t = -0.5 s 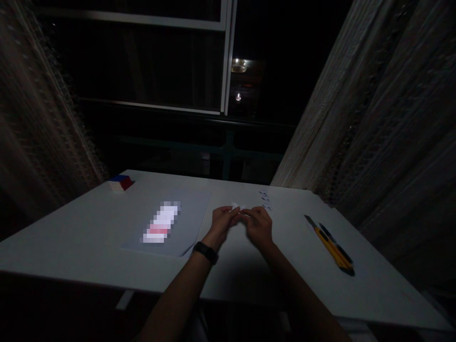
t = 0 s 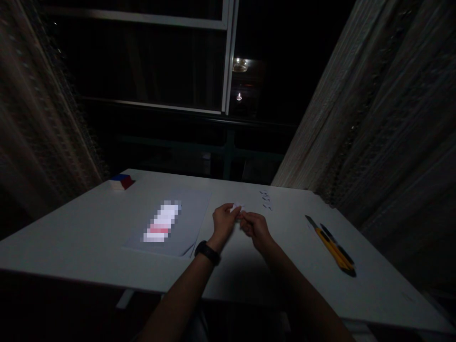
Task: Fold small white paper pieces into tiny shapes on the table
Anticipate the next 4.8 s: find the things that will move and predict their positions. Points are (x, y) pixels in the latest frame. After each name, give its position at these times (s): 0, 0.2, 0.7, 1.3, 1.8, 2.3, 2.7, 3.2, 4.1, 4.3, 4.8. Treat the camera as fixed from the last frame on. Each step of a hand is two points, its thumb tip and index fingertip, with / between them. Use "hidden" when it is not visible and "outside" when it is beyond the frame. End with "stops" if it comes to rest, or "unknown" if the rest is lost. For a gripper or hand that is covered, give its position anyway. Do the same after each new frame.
small folded white paper: (238, 209) (238, 208) (235, 210) (240, 221) (241, 220) (240, 219) (240, 219) (241, 219) (247, 218) (244, 220) (242, 217)
left hand: (241, 208)/(237, 208) (240, 207)/(236, 208) (243, 209)/(238, 207) (245, 211)/(245, 223) (246, 209)/(245, 223) (245, 209)/(243, 222) (245, 210)/(243, 220) (244, 209)/(241, 219) (247, 207)/(244, 219) (245, 208)/(243, 216) (241, 209)/(241, 215)
right hand: (242, 211)/(240, 217) (242, 210)/(239, 218) (242, 213)/(242, 220) (245, 211)/(246, 220) (246, 210)/(246, 219) (246, 211)/(245, 219) (246, 210)/(244, 220) (250, 208)/(247, 218) (252, 208)/(251, 217) (250, 210)/(249, 219) (246, 212)/(247, 220)

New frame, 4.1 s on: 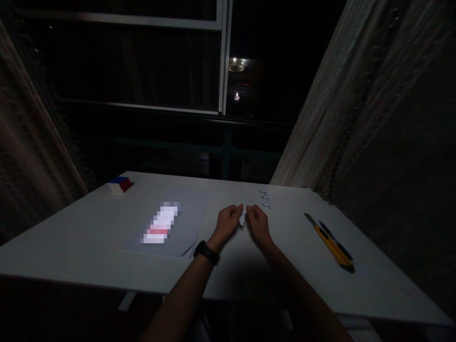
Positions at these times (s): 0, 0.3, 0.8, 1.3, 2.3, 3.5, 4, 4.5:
left hand: (243, 207)/(241, 219) (241, 207)/(239, 215) (238, 208)/(238, 214) (239, 208)/(238, 214) (239, 211)/(239, 216) (242, 207)/(241, 218) (247, 212)/(243, 221) (248, 215)/(244, 216)

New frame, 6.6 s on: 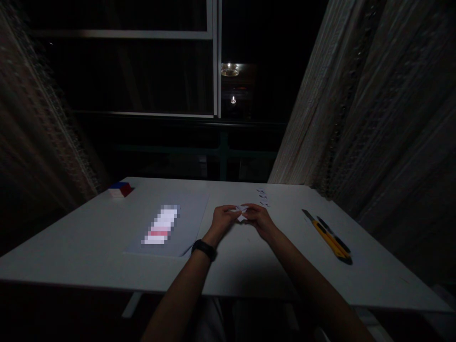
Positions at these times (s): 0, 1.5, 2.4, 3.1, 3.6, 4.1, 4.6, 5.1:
left hand: (243, 213)/(239, 209) (240, 213)/(239, 210) (239, 214)/(240, 209) (243, 212)/(240, 210) (239, 209)/(240, 216) (240, 209)/(238, 218) stops

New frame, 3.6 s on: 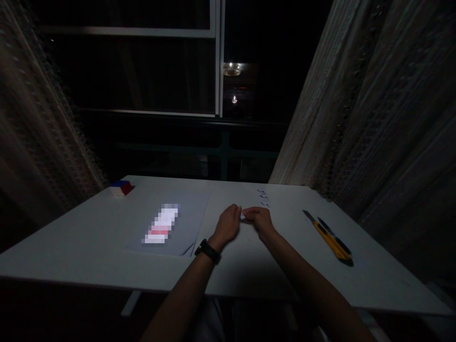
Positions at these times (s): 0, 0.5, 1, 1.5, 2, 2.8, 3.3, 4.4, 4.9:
left hand: (241, 209)/(242, 216) (242, 209)/(239, 219) (242, 208)/(240, 218) (242, 208)/(239, 219) (241, 209)/(237, 218) (241, 208)/(237, 217) (241, 210)/(238, 218) (235, 204)/(235, 214) (243, 212)/(241, 205)

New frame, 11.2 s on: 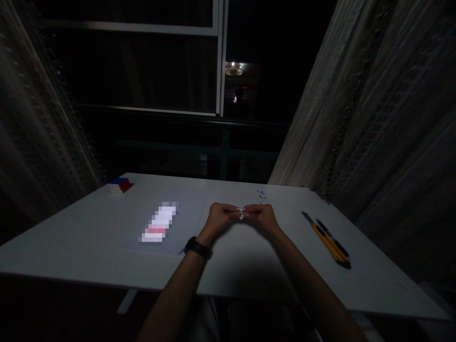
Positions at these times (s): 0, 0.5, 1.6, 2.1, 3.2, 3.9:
left hand: (241, 215)/(241, 212) (241, 213)/(241, 211) (239, 208)/(240, 207) (239, 206)/(239, 205) stops
right hand: (243, 216)/(244, 213) (243, 216)/(243, 211) (242, 210)/(243, 208) (241, 207)/(242, 206) (241, 205)/(244, 205) (242, 206)/(250, 203)

